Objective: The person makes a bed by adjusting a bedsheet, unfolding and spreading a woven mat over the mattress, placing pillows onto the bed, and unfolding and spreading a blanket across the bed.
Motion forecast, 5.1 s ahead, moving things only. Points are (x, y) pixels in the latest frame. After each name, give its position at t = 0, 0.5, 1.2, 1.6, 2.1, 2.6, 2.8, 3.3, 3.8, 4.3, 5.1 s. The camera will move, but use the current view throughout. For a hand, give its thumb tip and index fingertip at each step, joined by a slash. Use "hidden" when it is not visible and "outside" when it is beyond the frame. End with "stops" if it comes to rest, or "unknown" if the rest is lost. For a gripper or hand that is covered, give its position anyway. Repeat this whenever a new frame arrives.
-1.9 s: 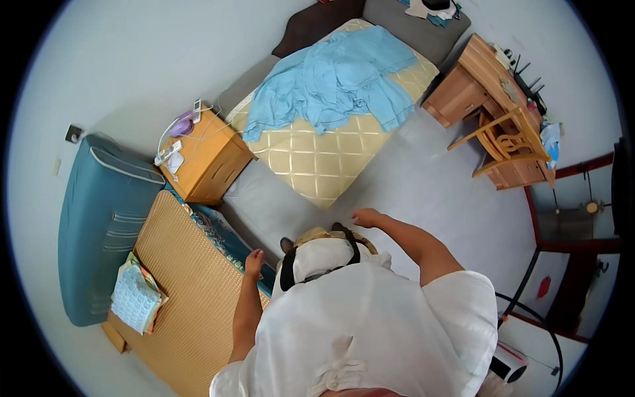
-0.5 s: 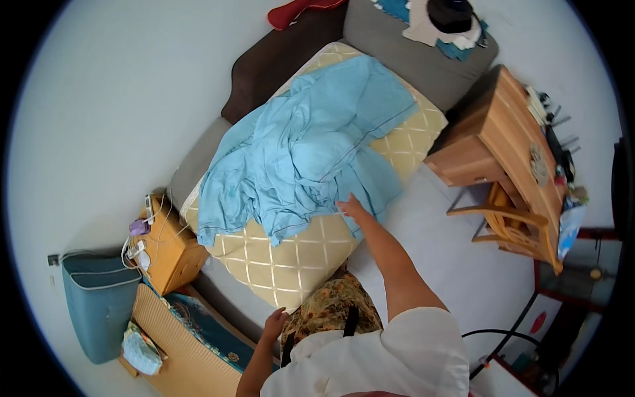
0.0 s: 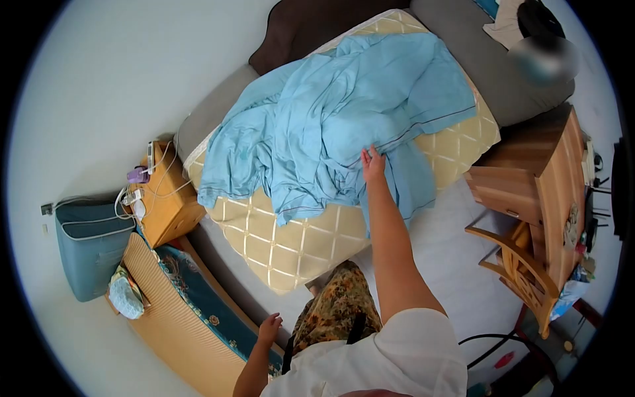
light blue bedsheet: (332, 124) (309, 150) (308, 231) (293, 277) (240, 317) (289, 285) (291, 287) (281, 341) outside (228, 377) (180, 392)
left hand: (279, 319)/(279, 314) (296, 313)/(285, 299) outside outside outside/(245, 396) (328, 396)/(316, 388) outside/(323, 385) outside unknown
right hand: (373, 144)/(378, 149) (281, 362)/(278, 355) (336, 332)/(315, 322) (327, 333)/(315, 319) outside outside outside (320, 326)/(337, 310) (170, 396)/(165, 375) unknown

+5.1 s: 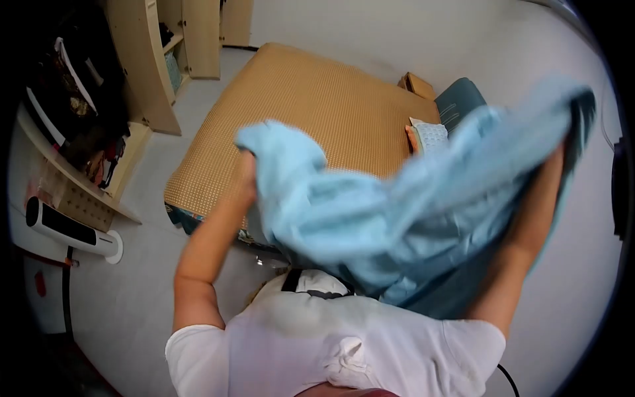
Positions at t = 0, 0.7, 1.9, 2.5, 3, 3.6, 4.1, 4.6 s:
light blue bedsheet: (407, 213) (277, 147) (282, 162) (294, 150) (306, 164) (306, 207) (300, 205) (296, 188)
left hand: (254, 132)/(284, 132) (217, 204)/(213, 206) (236, 212)/(234, 220) (245, 172)/(251, 175) (226, 189)/(231, 189) (210, 207)/(208, 209) (204, 207)/(203, 209) (212, 204)/(212, 206)
right hand: (562, 149)/(556, 145) (336, 187)/(342, 186) (295, 229)/(296, 230) (264, 202)/(255, 205) (346, 219)/(341, 211) (345, 322)/(343, 316) (363, 320)/(355, 316) (364, 267)/(374, 265)

